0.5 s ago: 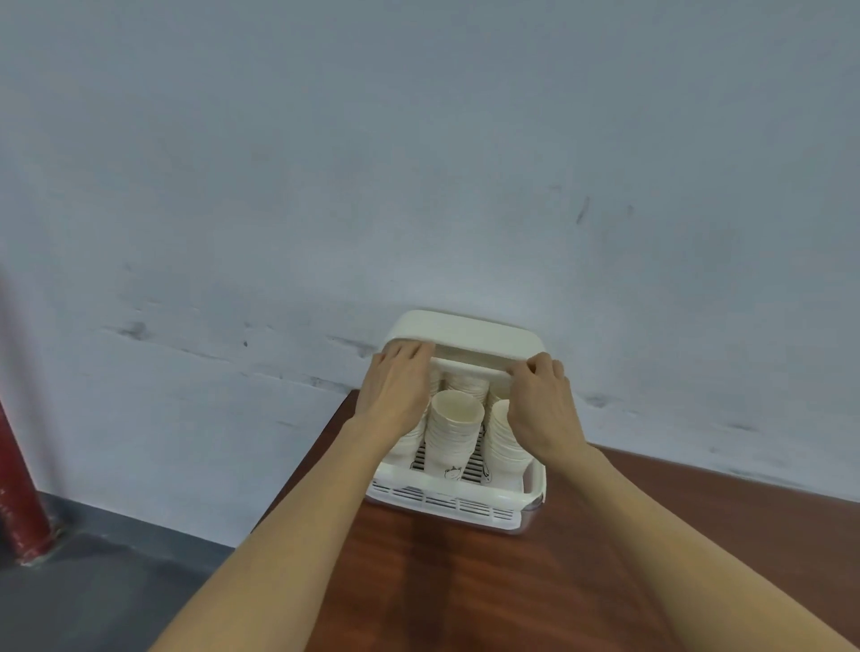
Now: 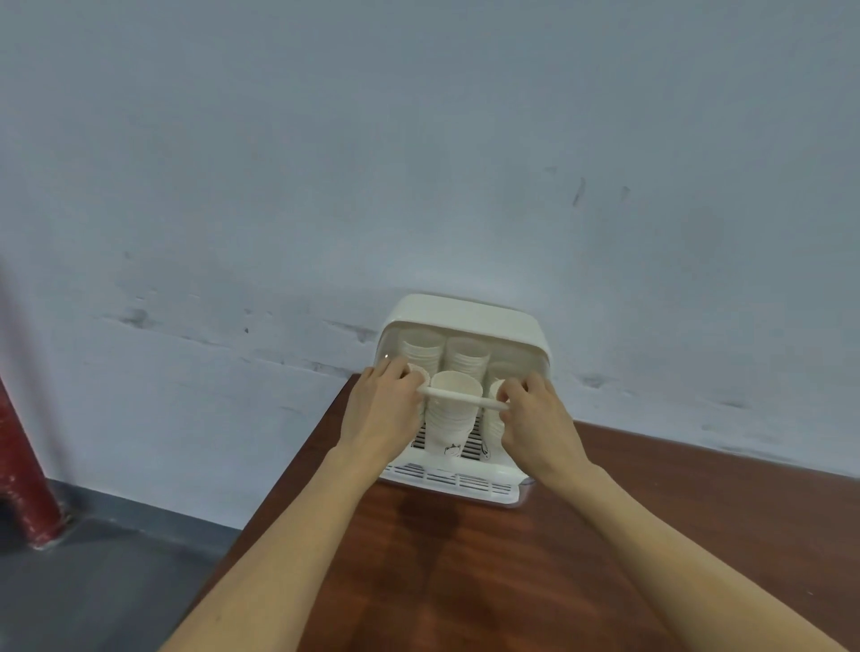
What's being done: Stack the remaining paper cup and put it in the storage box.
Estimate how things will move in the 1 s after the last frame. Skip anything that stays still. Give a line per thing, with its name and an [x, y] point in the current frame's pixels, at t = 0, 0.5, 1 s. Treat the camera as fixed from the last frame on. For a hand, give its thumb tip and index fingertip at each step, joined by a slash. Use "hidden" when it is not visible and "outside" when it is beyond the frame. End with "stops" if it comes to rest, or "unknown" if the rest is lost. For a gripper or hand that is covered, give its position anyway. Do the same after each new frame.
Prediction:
clear storage box lid with white handle: [461, 367] [459, 394] [456, 397]
left hand: [415, 398]/[419, 386] [407, 449]/[410, 437] [422, 444]/[417, 431]
right hand: [515, 412]/[503, 396] [506, 464]/[496, 447] [500, 476]/[495, 447]

